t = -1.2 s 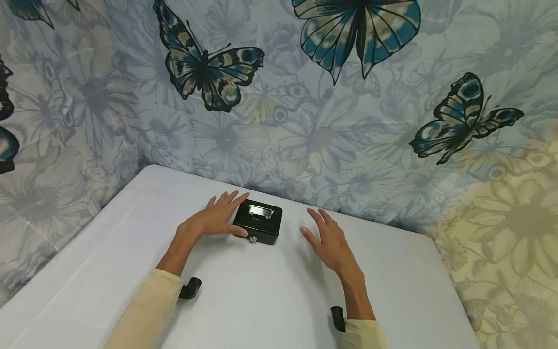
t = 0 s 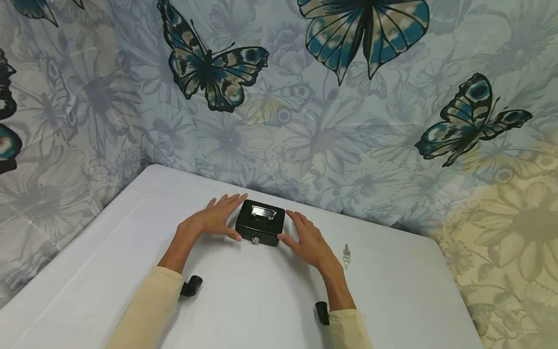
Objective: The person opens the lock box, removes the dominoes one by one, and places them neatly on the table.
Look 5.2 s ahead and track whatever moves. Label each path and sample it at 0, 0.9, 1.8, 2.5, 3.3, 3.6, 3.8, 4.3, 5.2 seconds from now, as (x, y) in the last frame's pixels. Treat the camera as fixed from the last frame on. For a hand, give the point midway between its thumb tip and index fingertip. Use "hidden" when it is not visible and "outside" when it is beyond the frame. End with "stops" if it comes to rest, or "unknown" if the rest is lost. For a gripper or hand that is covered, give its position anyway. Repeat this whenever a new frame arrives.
black metal lock box: (261, 222) (261, 222) (268, 223) (284, 216) (281, 225) stops
left hand: (251, 217) (256, 217) (266, 216) (280, 209) (279, 220) stops
right hand: (290, 223) (283, 227) (291, 225) (304, 219) (302, 227) stops

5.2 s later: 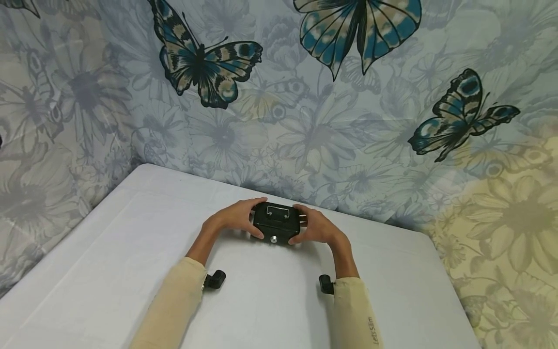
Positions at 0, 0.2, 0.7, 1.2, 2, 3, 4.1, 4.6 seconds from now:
right hand: (298, 225) (299, 224) (299, 223) (299, 221) (299, 221) (298, 221) (337, 234) (354, 245)

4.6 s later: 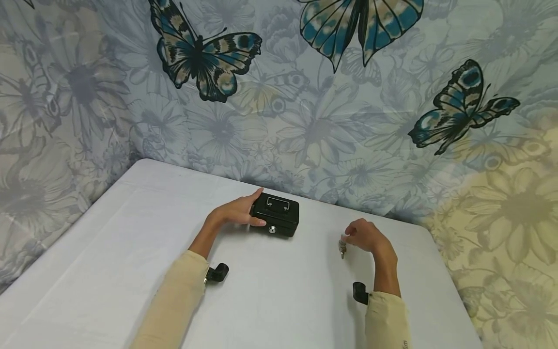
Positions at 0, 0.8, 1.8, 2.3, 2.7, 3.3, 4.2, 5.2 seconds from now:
small silver keys on a ring: (343, 247) (342, 249) (340, 249) (340, 246) (341, 234) (337, 227) (337, 217) (344, 212)
right hand: (354, 239) (353, 243) (350, 243) (352, 240) (351, 235) (350, 227) (353, 212) (352, 205)

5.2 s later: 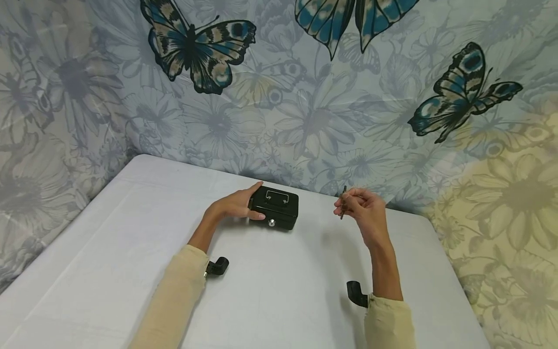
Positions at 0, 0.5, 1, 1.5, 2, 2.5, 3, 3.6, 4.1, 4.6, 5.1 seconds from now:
small silver keys on a ring: (343, 204) (329, 210) (317, 211) (311, 209) (302, 213) (283, 224) (272, 229) (271, 229) (271, 227) stops
right hand: (351, 196) (336, 205) (325, 207) (319, 210) (310, 218) (294, 230) (282, 234) (280, 234) (279, 233) (278, 231) (272, 230)

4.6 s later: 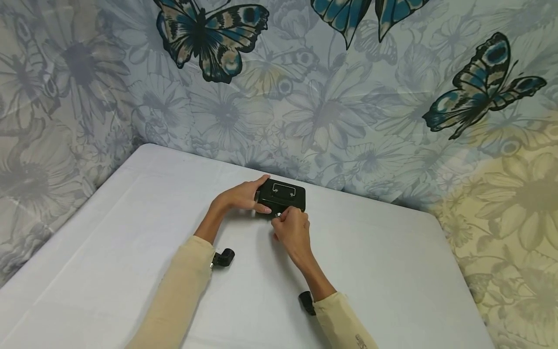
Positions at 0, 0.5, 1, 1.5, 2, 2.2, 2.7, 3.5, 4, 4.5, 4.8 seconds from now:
small silver keys on a ring: (278, 218) (275, 219) (273, 231) stops
right hand: (285, 226) (280, 224) (288, 228) (292, 225) (285, 225) (285, 225) (285, 226) (284, 226) (286, 228) (295, 229) (305, 226)

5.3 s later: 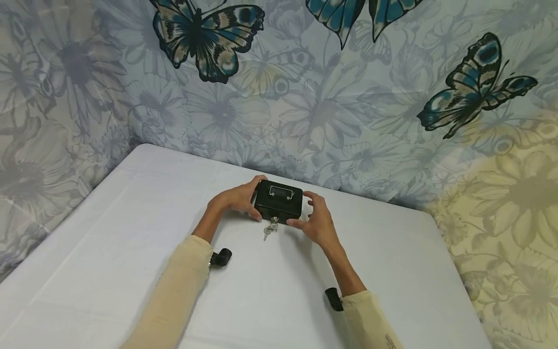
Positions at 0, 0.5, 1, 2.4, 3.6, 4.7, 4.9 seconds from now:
right hand: (304, 207) (294, 204) (296, 204) (300, 196) (310, 173) (307, 168) (308, 168)

